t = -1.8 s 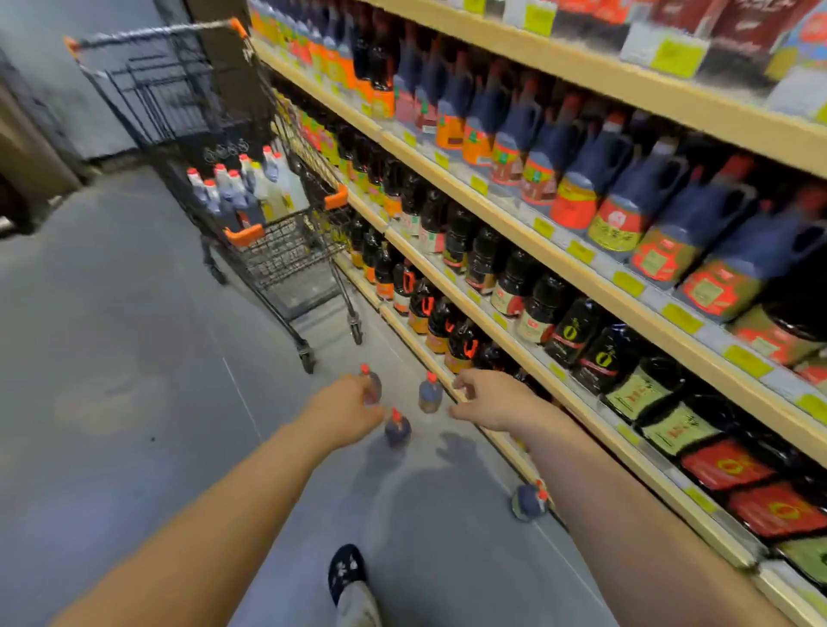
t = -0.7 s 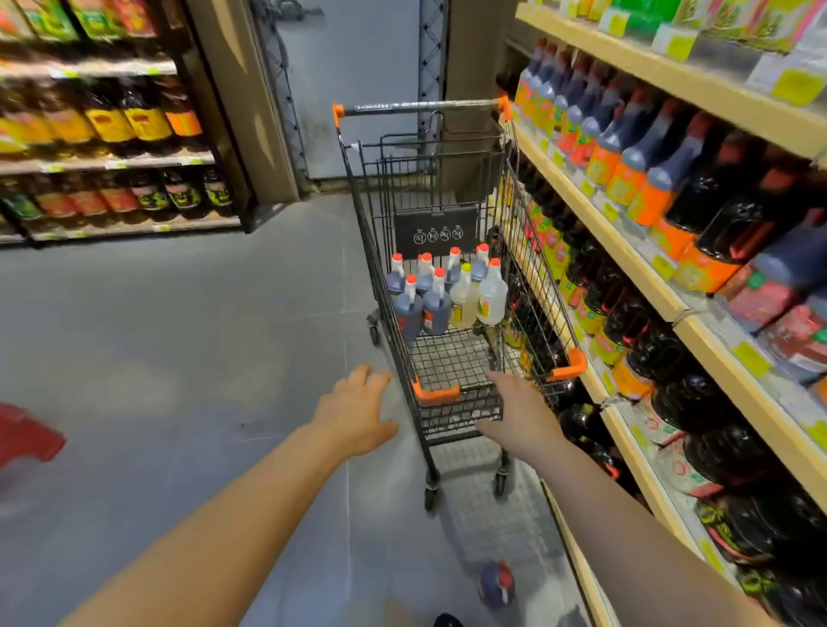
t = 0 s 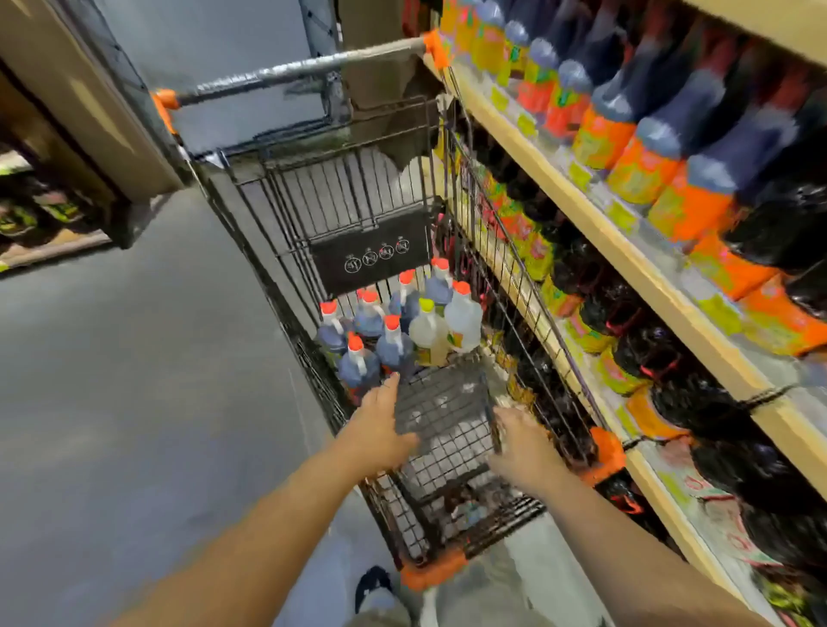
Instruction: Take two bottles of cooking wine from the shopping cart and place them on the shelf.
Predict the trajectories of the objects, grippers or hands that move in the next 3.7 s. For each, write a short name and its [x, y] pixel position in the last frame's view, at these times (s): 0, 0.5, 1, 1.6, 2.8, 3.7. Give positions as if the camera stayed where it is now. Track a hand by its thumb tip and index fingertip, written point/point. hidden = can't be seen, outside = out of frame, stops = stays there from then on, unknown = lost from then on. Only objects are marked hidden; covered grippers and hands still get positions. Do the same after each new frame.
yellow-capped jug of pale cooking wine: [428, 335] [428, 335] [433, 344] [414, 365] outside hidden
red-capped clear jug of cooking wine: [463, 318] [463, 318] [461, 316] [459, 358] hidden hidden
left hand: [422, 434]/[397, 366] [453, 332]/[437, 329] [432, 323]/[437, 326] [419, 325]/[409, 340] unknown
right hand: [480, 451]/[492, 405] [472, 334]/[478, 306] [459, 329]/[461, 325] [452, 347]/[467, 345] unknown

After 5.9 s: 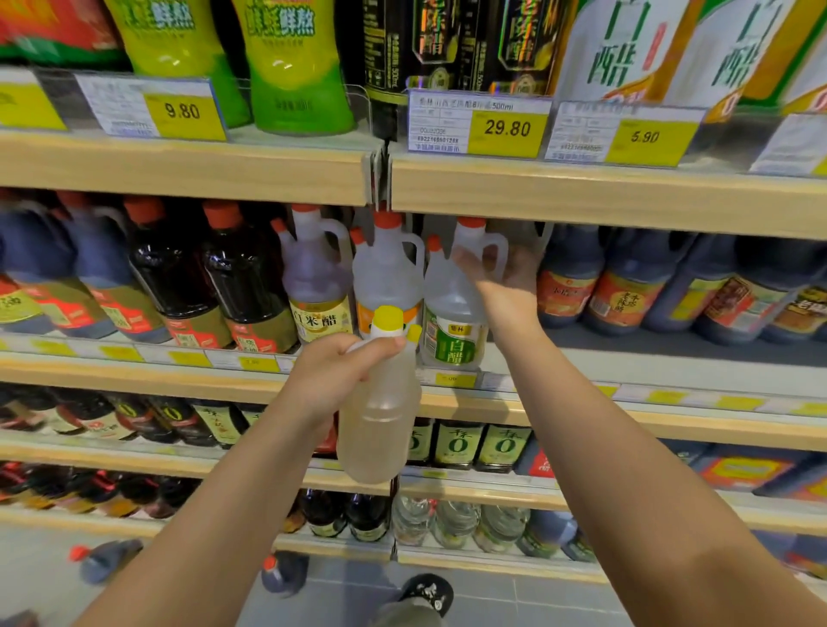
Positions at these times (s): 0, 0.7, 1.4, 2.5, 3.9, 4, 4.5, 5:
yellow-capped jug of pale cooking wine: [380, 403] [459, 432] [576, 369] [541, 307] [517, 341] [517, 341] [517, 341] hidden
red-capped clear jug of cooking wine: [456, 305] [509, 334] [509, 334] [469, 296] [458, 296] [458, 296] [458, 296] hidden
left hand: [400, 335]/[358, 364] [468, 303]/[465, 331] [515, 359]/[544, 376] [469, 334]/[447, 281] outside outside outside unknown
right hand: [457, 250]/[477, 258] [485, 416]/[502, 394] [506, 420]/[568, 363] [512, 347]/[541, 321] outside/[428, 591] outside outside unknown

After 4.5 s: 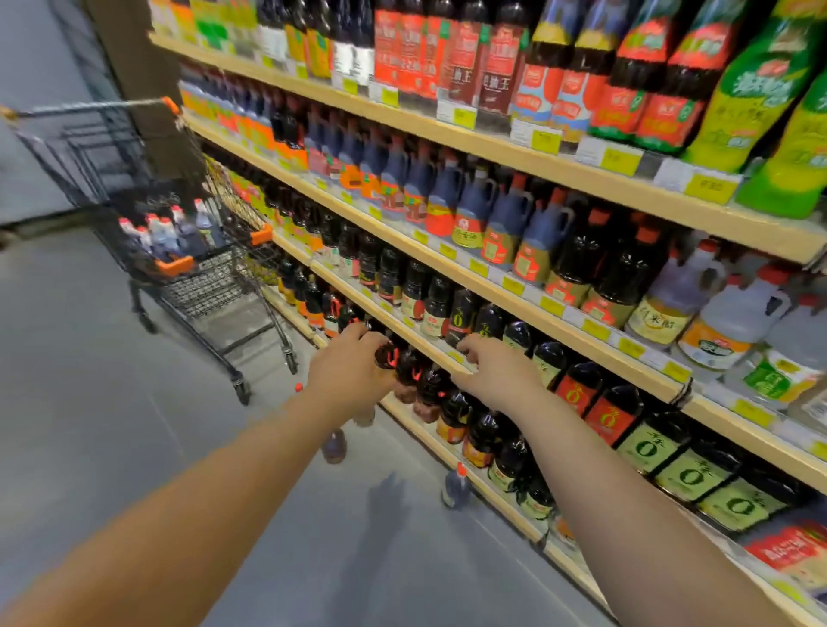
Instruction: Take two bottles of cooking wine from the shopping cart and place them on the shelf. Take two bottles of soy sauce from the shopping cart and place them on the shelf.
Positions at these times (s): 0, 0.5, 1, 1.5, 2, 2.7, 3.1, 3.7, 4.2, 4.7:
red-capped dark soy sauce jug: [151, 246] [151, 246] [151, 246] [151, 246] [151, 246] [151, 246] [145, 233] [148, 164] [186, 126] [218, 177]
red-capped dark soy sauce jug: [173, 240] [173, 240] [173, 240] [173, 240] [173, 240] [173, 240] [173, 238] [192, 183] [233, 155] [243, 214]
left hand: [395, 369]/[387, 332] [204, 272]/[195, 244] [141, 229]/[130, 212] [129, 203]/[124, 197] [137, 193]/[131, 194] [156, 225]/[156, 231] [156, 233]/[149, 225] [161, 151]/[150, 156] [204, 118]/[193, 115] [249, 168]/[237, 163]
right hand: [452, 369]/[456, 339] [260, 268]/[268, 242] [199, 230]/[204, 216] [175, 203]/[177, 192] [175, 202]/[180, 193] [182, 225]/[185, 224] [172, 239]/[174, 240] [191, 173]/[196, 174] [242, 136]/[239, 144] [268, 189]/[260, 203]

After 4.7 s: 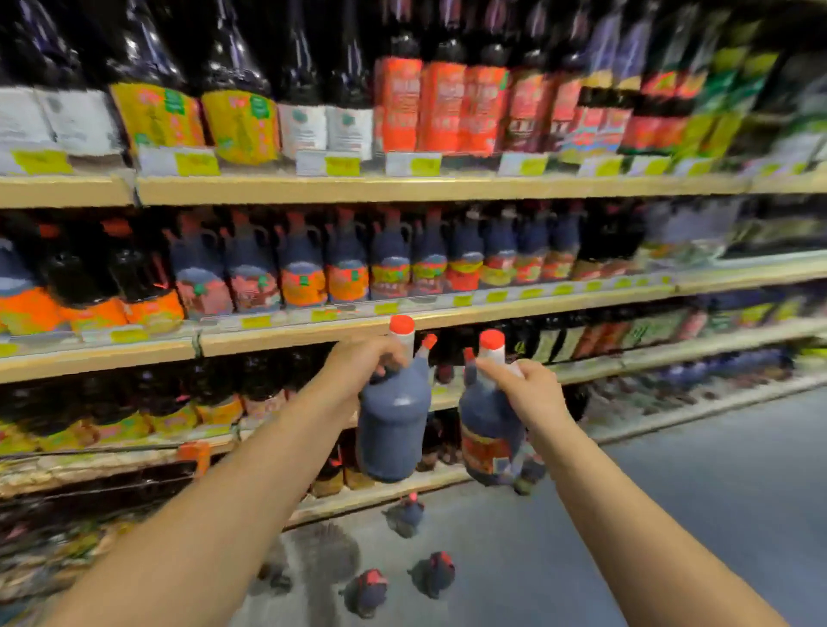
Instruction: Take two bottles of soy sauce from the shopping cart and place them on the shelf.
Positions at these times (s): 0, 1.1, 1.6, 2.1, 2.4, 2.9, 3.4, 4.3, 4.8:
red-capped dark soy sauce jug: [394, 408] [686, 305] [773, 283] [777, 255] [795, 249] outside [796, 256] [800, 242] [814, 241]
red-capped dark soy sauce jug: [491, 416] [756, 336] outside [823, 251] outside outside [792, 228] [780, 226] outside
left hand: [407, 355]/[398, 362] [690, 288]/[690, 285] [763, 267]/[763, 265] [762, 246]/[766, 242] [775, 238]/[780, 234] [806, 237]/[799, 239] [770, 244]/[764, 246] [766, 228]/[775, 229] [820, 210]/[788, 231]
right hand: [478, 357]/[516, 380] [744, 312]/[756, 323] [802, 296]/[812, 299] [799, 253]/[820, 256] [821, 233]/outside [821, 220]/outside [762, 226]/[776, 221] [759, 226]/[749, 228] [776, 271]/[769, 255]

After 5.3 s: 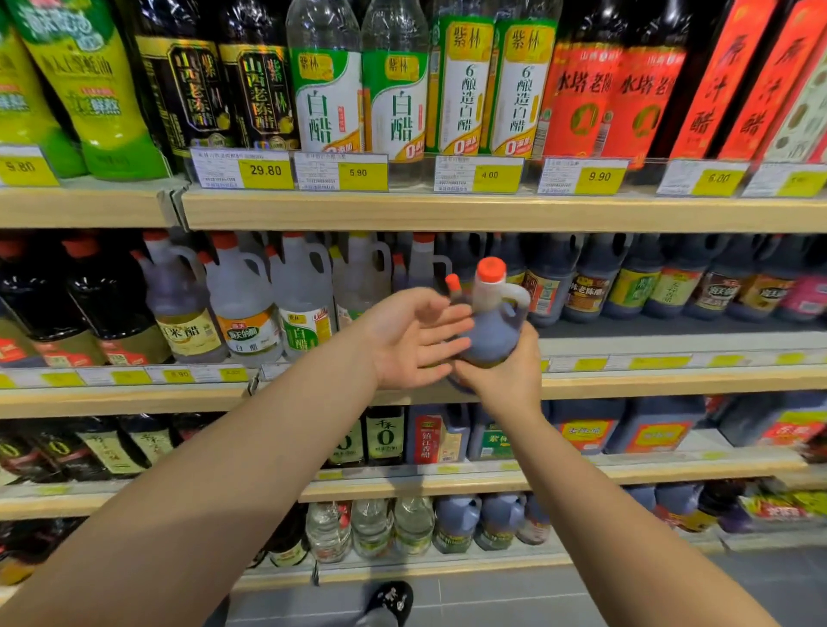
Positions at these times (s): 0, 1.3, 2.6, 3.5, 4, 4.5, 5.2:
red-capped dark soy sauce jug: [488, 326] [475, 305] [472, 298] stops
red-capped dark soy sauce jug: [421, 268] [422, 299] stops
left hand: [455, 311]/[477, 316] [409, 368]/[423, 310] [277, 603]/[242, 538] unknown
right hand: [451, 359]/[496, 318] [470, 332]/[492, 289] [347, 605]/[339, 515] unknown

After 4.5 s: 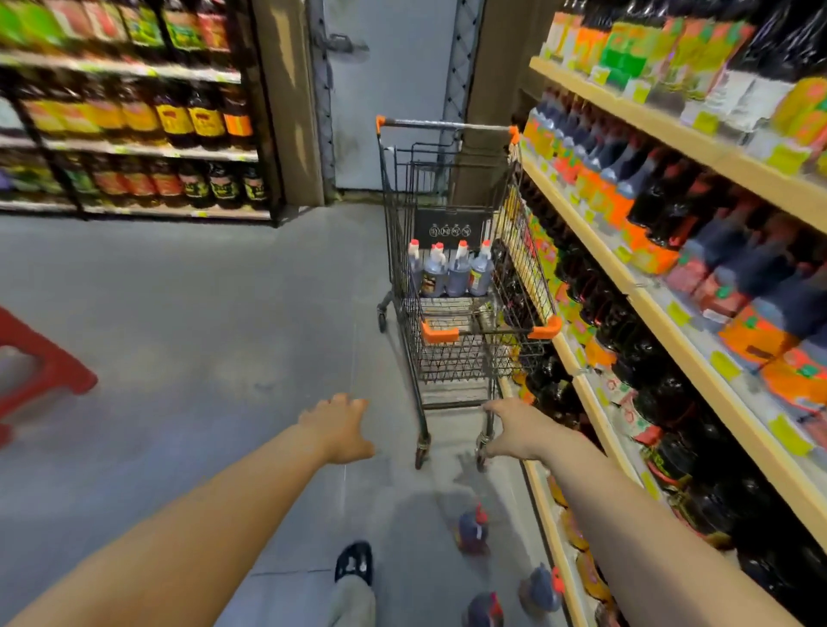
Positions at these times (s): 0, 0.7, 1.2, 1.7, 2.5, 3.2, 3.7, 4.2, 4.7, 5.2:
red-capped dark soy sauce jug: [459, 271] [459, 271] [459, 271] [459, 271] [450, 275] [501, 205] [593, 249] [727, 516] outside hidden
red-capped dark soy sauce jug: [481, 270] [481, 270] [481, 270] [481, 270] [481, 288] [534, 233] [623, 325] outside outside hidden
left hand: [376, 449]/[364, 398] [434, 263]/[432, 261] [460, 242]/[453, 243] [466, 255]/[463, 252] [460, 253]/[458, 251] [524, 164]/[509, 170] [629, 212]/[610, 205] outside/[799, 481] outside unknown
right hand: [481, 453]/[481, 403] [467, 269]/[469, 260] [498, 244]/[499, 241] [490, 250]/[492, 244] [482, 266]/[488, 261] [541, 189]/[541, 202] [638, 271]/[634, 287] outside unknown

